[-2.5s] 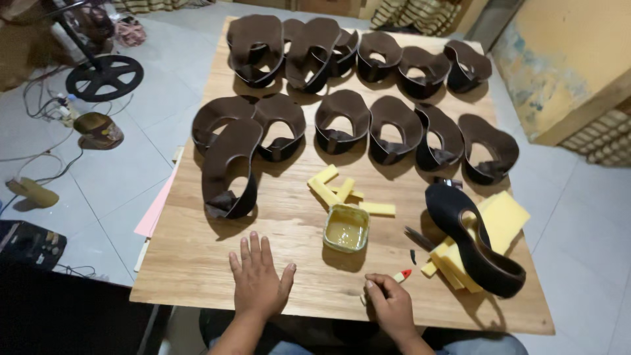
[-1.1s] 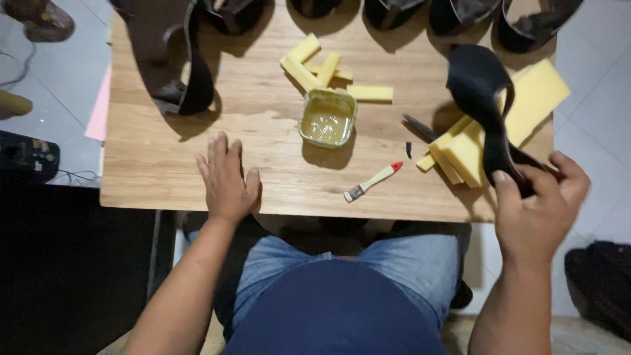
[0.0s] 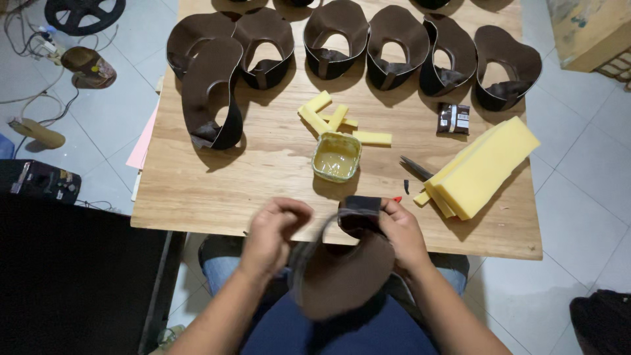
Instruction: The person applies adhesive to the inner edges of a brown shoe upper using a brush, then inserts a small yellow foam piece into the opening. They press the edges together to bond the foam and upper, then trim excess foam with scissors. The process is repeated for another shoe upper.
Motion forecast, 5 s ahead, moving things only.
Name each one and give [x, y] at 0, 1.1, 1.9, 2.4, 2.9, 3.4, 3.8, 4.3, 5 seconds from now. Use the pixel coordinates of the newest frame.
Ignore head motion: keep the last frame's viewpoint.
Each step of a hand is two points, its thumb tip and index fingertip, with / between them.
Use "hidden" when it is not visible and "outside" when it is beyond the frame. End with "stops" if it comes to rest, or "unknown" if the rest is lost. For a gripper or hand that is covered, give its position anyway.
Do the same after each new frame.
brown and black shoe upper: [345, 258] [286, 229] [275, 224] [280, 226] [279, 228] [278, 230] [275, 231] [275, 233] [281, 226]
small brush with red-tipped handle: [394, 200] [394, 200] [368, 210] [377, 203] [341, 157] [318, 201] [325, 209] [336, 196] [352, 176]
left hand: [293, 213]/[299, 204] [322, 215]/[319, 212] [292, 193]/[295, 193] [296, 197]/[301, 197] [294, 203]/[302, 198] [294, 207]/[301, 209] [296, 208]/[302, 212] [296, 211]/[301, 213] [312, 210]/[316, 202]
right hand: [375, 210]/[368, 208] [346, 202]/[342, 201] [386, 220]/[381, 195] [383, 207]/[387, 200] [342, 156]/[343, 152] [322, 206]/[322, 197] [333, 211]/[329, 205] [341, 201]/[340, 195] [359, 170]/[360, 163]

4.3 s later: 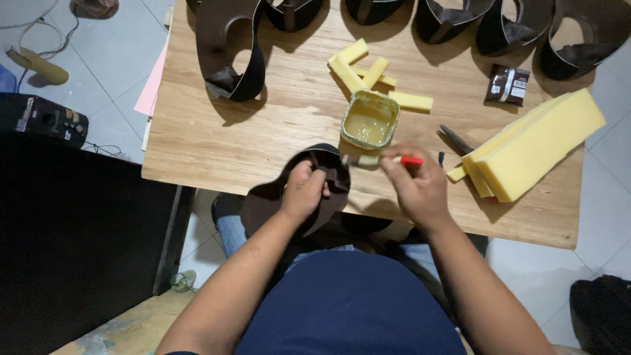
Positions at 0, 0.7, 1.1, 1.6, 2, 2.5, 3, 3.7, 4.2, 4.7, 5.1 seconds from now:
small brush with red-tipped handle: [382, 161] [404, 139] [362, 158] [356, 162] [370, 162] [356, 167] [370, 180] [366, 175] [371, 186] [391, 119] [388, 150]
left hand: [323, 172]/[328, 174] [341, 172]/[346, 163] [338, 173]/[344, 162] [340, 174]/[343, 165] [340, 178]/[345, 168] [341, 180]/[347, 167] [336, 168]/[335, 170] [326, 158]/[326, 162] [323, 155]/[320, 161] [324, 160]/[324, 160] [327, 164]/[326, 155]
right hand: [384, 166]/[384, 160] [412, 132]/[413, 125] [356, 167]/[358, 156] [355, 170]/[357, 161] [371, 169]/[371, 161] [359, 178]/[358, 167] [375, 187]/[374, 178] [369, 185]/[369, 175] [377, 185]/[376, 183] [391, 120]/[392, 113] [396, 142]/[394, 138]

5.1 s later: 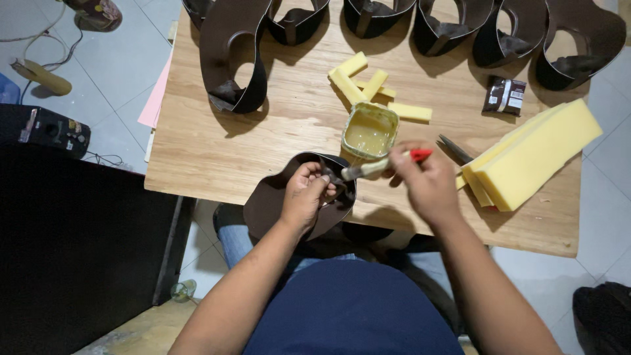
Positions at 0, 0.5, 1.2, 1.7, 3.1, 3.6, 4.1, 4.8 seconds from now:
brown and black shoe upper: [299, 196] [295, 197] [298, 196] [302, 187] [297, 192] [307, 185] [308, 186] [304, 191]
small brush with red-tipped handle: [385, 164] [345, 173] [354, 178] [375, 177] [345, 186] [400, 184] [363, 173] [388, 197]
left hand: [327, 176]/[326, 167] [327, 177]/[328, 163] [329, 175]/[331, 170] [314, 168]/[327, 166] [327, 176]/[341, 172] [331, 182]/[340, 189] [329, 203]/[322, 193] [221, 180]/[215, 171]
right hand: [393, 156]/[392, 152] [345, 182]/[347, 172] [357, 184]/[358, 176] [377, 183]/[375, 174] [341, 191]/[338, 177] [391, 184]/[386, 178] [356, 178]/[363, 156] [372, 198]/[378, 190]

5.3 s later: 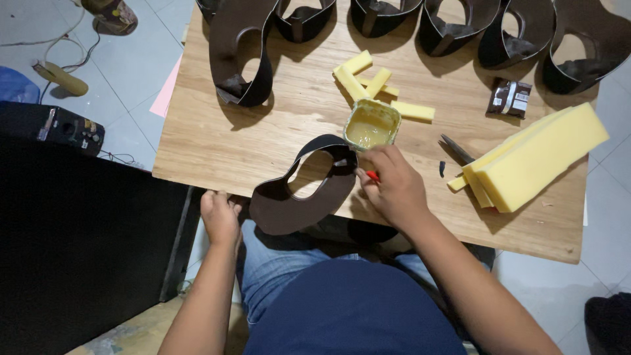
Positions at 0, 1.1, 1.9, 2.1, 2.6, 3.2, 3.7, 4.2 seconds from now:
brown and black shoe upper: [304, 187] [300, 166] [287, 180] [290, 178] [336, 207] [325, 224] [333, 218] [329, 218]
small brush with red-tipped handle: [371, 175] [376, 161] [365, 173] [366, 173] [392, 159] [375, 190] [370, 184] [357, 202]
left hand: [224, 186]/[228, 186] [263, 179]/[267, 162] [348, 200]/[340, 180] [346, 207]/[337, 194] [282, 224]/[287, 220] [330, 202]/[328, 186] [338, 188]/[331, 185] [344, 192]/[334, 184]
right hand: [358, 174]/[363, 157] [357, 167]/[357, 164] [352, 179]/[351, 170] [354, 178]/[354, 171] [376, 166]/[371, 159] [361, 196]/[369, 186] [358, 190]/[366, 187] [350, 209]/[345, 198]

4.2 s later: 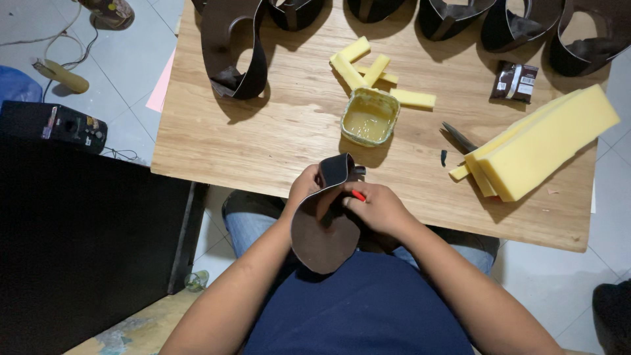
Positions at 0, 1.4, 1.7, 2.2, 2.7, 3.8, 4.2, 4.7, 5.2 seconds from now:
brown and black shoe upper: [326, 212] [327, 152] [293, 162] [311, 152] [327, 164] [291, 189] [323, 142] [314, 142] [310, 143]
small brush with red-tipped handle: [355, 195] [362, 143] [379, 129] [377, 112] [441, 116] [360, 177] [352, 176] [371, 169] [351, 175]
left hand: [342, 186]/[332, 178] [319, 169]/[317, 155] [319, 172]/[319, 152] [313, 171]/[318, 146] [328, 174]/[318, 155] [322, 169]/[324, 143] [318, 170]/[326, 159] [318, 189]/[338, 155] [313, 189]/[332, 157]
right hand: [347, 202]/[343, 191] [348, 151]/[356, 143] [369, 132]/[369, 124] [371, 110]/[376, 105] [471, 108]/[451, 110] [354, 184]/[353, 179] [346, 182]/[348, 173] [368, 177]/[368, 172] [356, 198]/[351, 188]

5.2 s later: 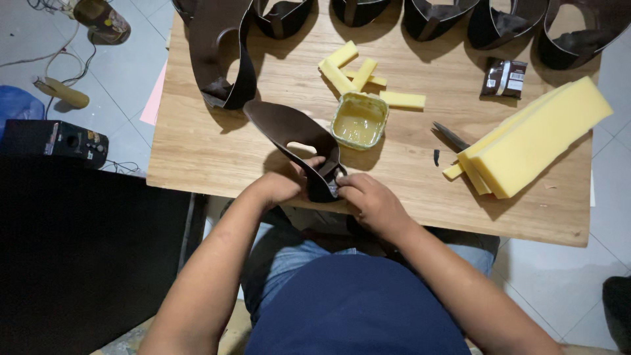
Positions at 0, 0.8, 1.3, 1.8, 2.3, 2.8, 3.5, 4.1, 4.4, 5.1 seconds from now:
brown and black shoe upper: [301, 148] [293, 148] [291, 149] [290, 163] [277, 188] [280, 199] [282, 196] [283, 169] [276, 164] [271, 169]
small brush with red-tipped handle: [341, 178] [383, 140] [335, 182] [339, 199] [324, 177] [338, 192] [346, 188] [368, 176] [354, 180] [324, 178]
left hand: [306, 193]/[324, 160] [304, 189]/[309, 162] [297, 191]/[308, 161] [307, 193]/[313, 165] [307, 191]/[313, 160] [304, 198]/[312, 168] [303, 193]/[311, 164] [304, 198]/[314, 169] [300, 181]/[311, 170] [305, 185]/[319, 172]
right hand: [347, 201]/[341, 191] [382, 145]/[383, 135] [337, 196]/[333, 184] [340, 204]/[340, 196] [335, 195]/[325, 185] [346, 201]/[336, 196] [350, 197]/[347, 191] [363, 182]/[362, 175] [352, 189]/[347, 181] [333, 202]/[331, 195]

